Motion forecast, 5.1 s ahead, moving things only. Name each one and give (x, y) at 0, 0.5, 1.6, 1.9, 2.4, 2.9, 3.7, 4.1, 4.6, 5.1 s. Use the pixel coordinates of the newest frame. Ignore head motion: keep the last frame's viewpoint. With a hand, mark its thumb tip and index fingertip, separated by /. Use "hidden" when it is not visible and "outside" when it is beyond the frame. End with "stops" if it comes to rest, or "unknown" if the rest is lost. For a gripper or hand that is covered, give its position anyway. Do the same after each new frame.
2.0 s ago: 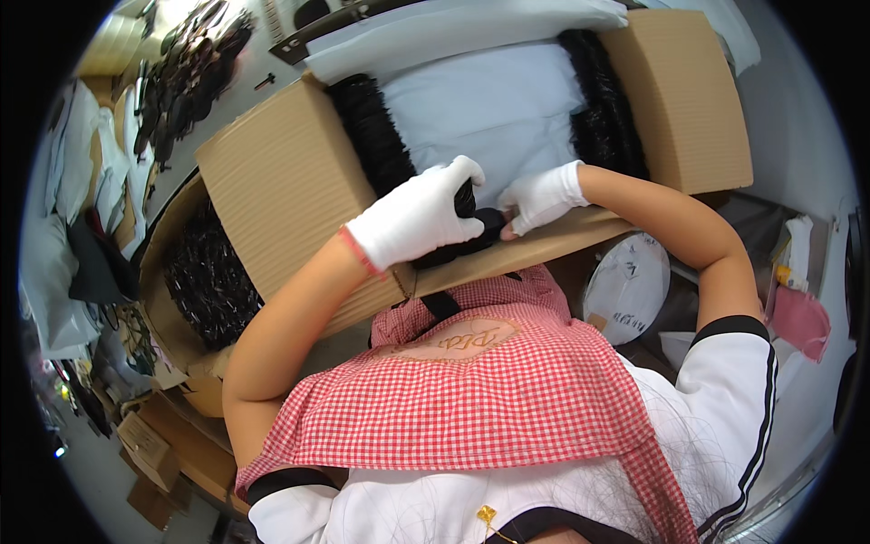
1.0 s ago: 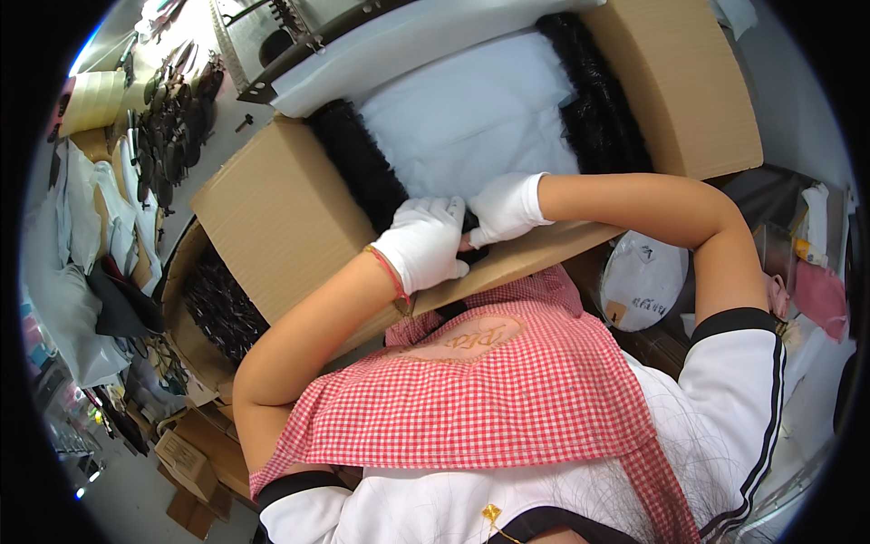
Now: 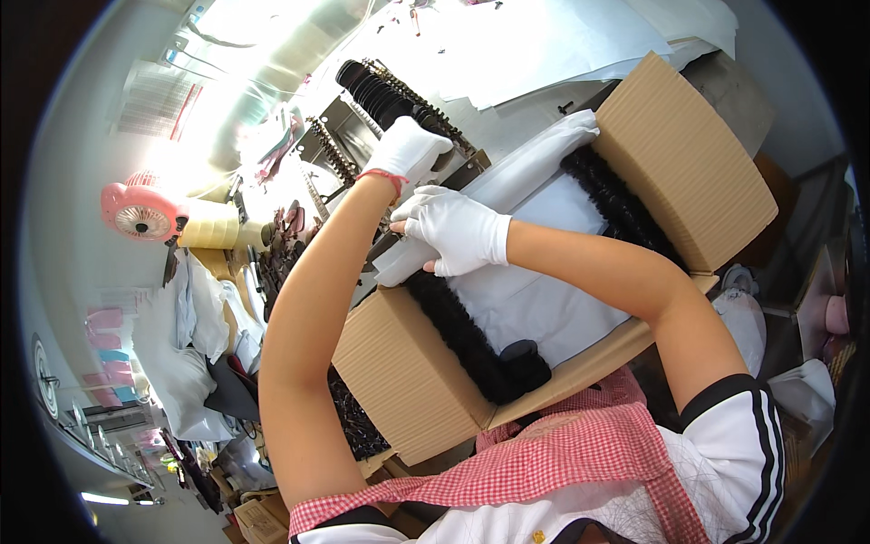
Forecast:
stack of dark lenses: (385, 103) (379, 107) (432, 169) (409, 154) (409, 153) (418, 132) (410, 151) (412, 138) (452, 247) (528, 348)
left hand: (446, 146)/(427, 159) (390, 149)/(378, 142) (411, 108)/(404, 111) (407, 149)/(400, 145) (392, 99)/(366, 90) (382, 110)/(371, 110) (367, 65)/(357, 56) (376, 81)/(366, 83) (477, 233)/(452, 209) (549, 345)/(534, 332)
right hand: (426, 263)/(396, 224) (431, 243)/(406, 200) (432, 187)/(418, 164) (401, 191)/(400, 120) (407, 171)/(398, 141) (403, 148)/(407, 110) (406, 170)/(403, 140) (403, 154)/(410, 124) (453, 281)/(420, 190) (567, 301)/(546, 281)

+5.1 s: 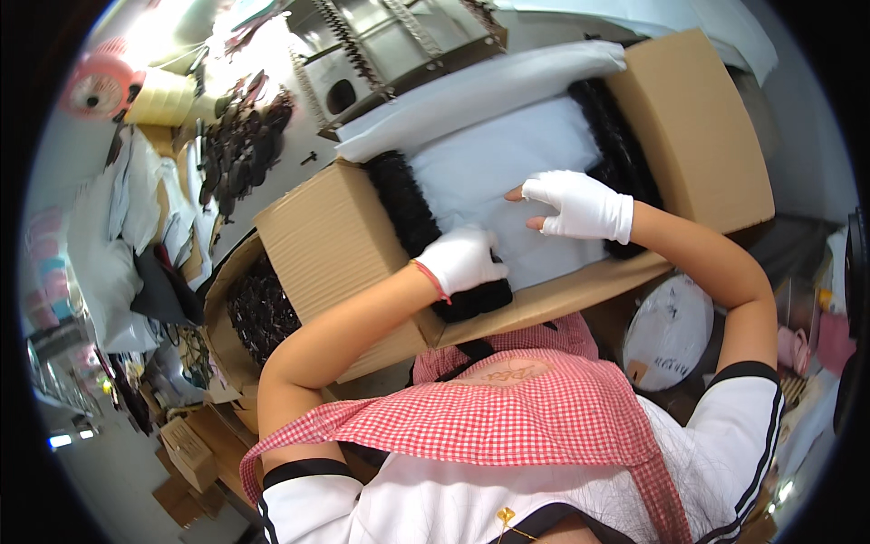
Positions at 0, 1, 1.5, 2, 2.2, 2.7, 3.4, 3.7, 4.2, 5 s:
metal lens rack: (391, 48) outside (180, 181) (201, 306) (211, 307) (235, 314) (386, 139) (603, 182) outside hidden
left hand: (504, 270)/(488, 254) (321, 74)/(192, 83) (184, 219)/(117, 186) (205, 327)/(161, 300) (217, 333)/(171, 301) (222, 343)/(188, 303) (317, 193)/(312, 87) (540, 219)/(653, 100) (561, 369)/(609, 396) (567, 287)/(611, 278)
right hand: (534, 225)/(515, 199) outside (340, 115)/(358, 119) (253, 87)/(263, 104) (218, 204)/(221, 205) outside (738, 67)/(739, 59) (597, 317)/(625, 244) outside unknown

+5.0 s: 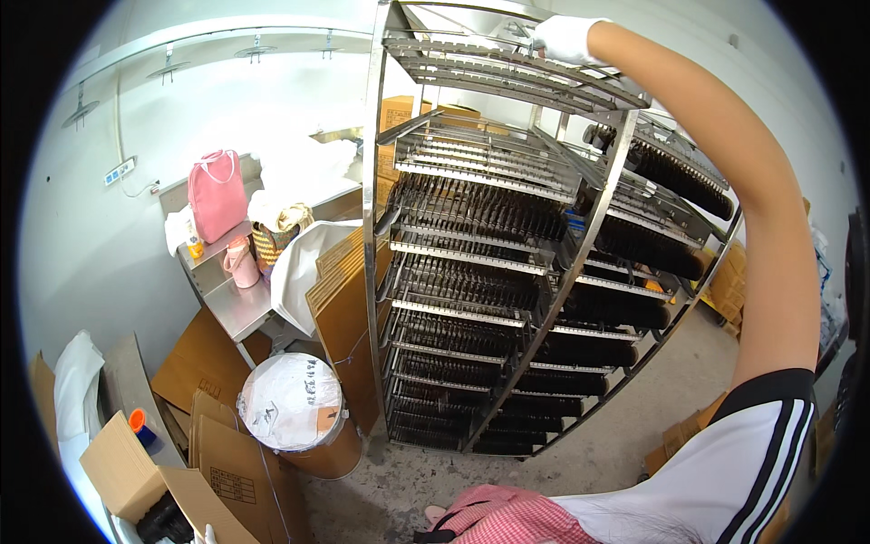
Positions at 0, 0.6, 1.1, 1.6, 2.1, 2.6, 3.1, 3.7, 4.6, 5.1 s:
metal lens rack: (510, 71) (476, 74) hidden hidden hidden hidden hidden hidden hidden hidden
left hand: outside/(209, 525) outside/(207, 527) (219, 541)/(186, 526) unknown
right hand: (542, 56)/(537, 51) (503, 92)/(492, 51) (492, 142)/(493, 130) unknown

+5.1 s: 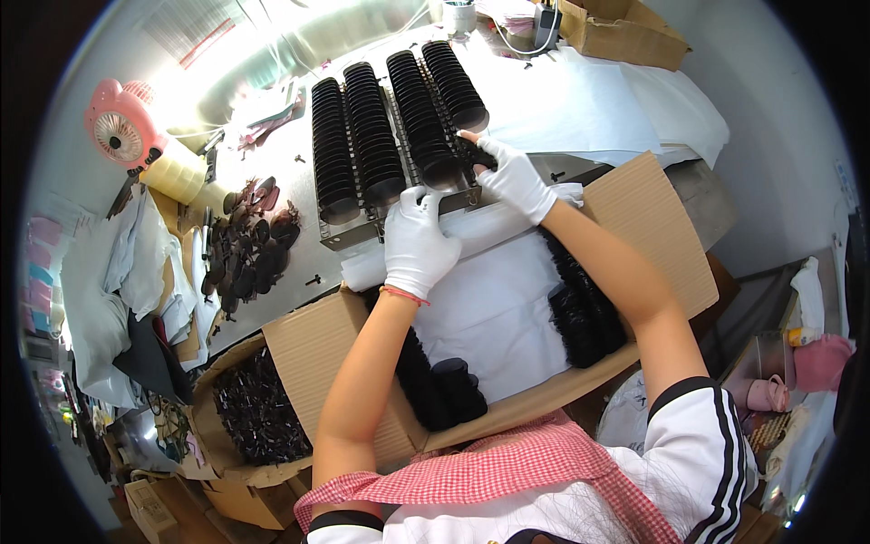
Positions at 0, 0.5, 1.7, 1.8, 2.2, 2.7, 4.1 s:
stack of dark lenses: (474, 152) (456, 224) (454, 216) (451, 210) (450, 204) (448, 200) (448, 196)
left hand: (443, 231)/(437, 194) (433, 197)/(460, 184) (446, 180)/(448, 169) (428, 175)/(448, 167) (462, 201)/(457, 192) (465, 205)/(466, 195) (471, 204)/(466, 189)
right hand: (480, 167)/(464, 130) (450, 235)/(436, 192) (460, 132)/(453, 97) (449, 201)/(434, 165) (452, 96)/(456, 74) (442, 110)/(425, 90) (426, 84)/(420, 61)

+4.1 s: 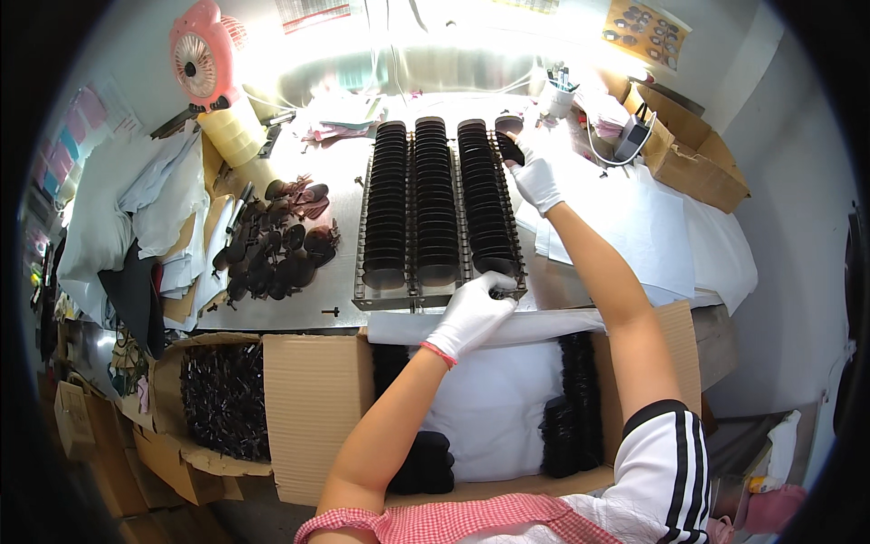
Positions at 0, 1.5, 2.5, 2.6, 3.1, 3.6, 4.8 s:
stack of dark lenses: (499, 291) (466, 371) (548, 382) (549, 393) (572, 384) (555, 401) (555, 401)
left hand: (512, 300)/(512, 282) (476, 374)/(465, 334) (534, 386)/(539, 365) (539, 389)/(540, 374) (571, 383)/(561, 375) (435, 319)/(427, 293) (380, 287)/(350, 266)
right hand: (507, 160)/(510, 134) (510, 141)/(495, 126) (561, 394)/(553, 373) (562, 400)/(558, 382) (575, 384)/(567, 351) (488, 285)/(493, 233) (457, 245)/(437, 222)

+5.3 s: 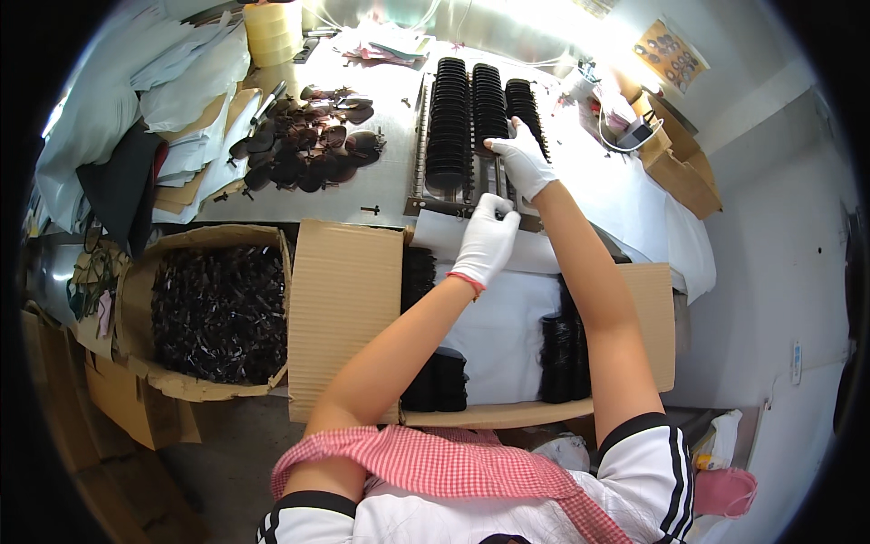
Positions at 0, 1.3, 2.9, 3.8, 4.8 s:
stack of dark lenses: (498, 214) (493, 208) (507, 223) (488, 209) (466, 288)
left hand: (514, 215)/(509, 213) (514, 200)/(506, 193) (515, 224)/(504, 202) (511, 207)/(496, 186) (455, 262)/(460, 248)
right hand: (490, 140)/(508, 119) (510, 121)/(519, 103) (473, 86)/(465, 68) (495, 78)/(488, 62) (481, 169)/(483, 170)

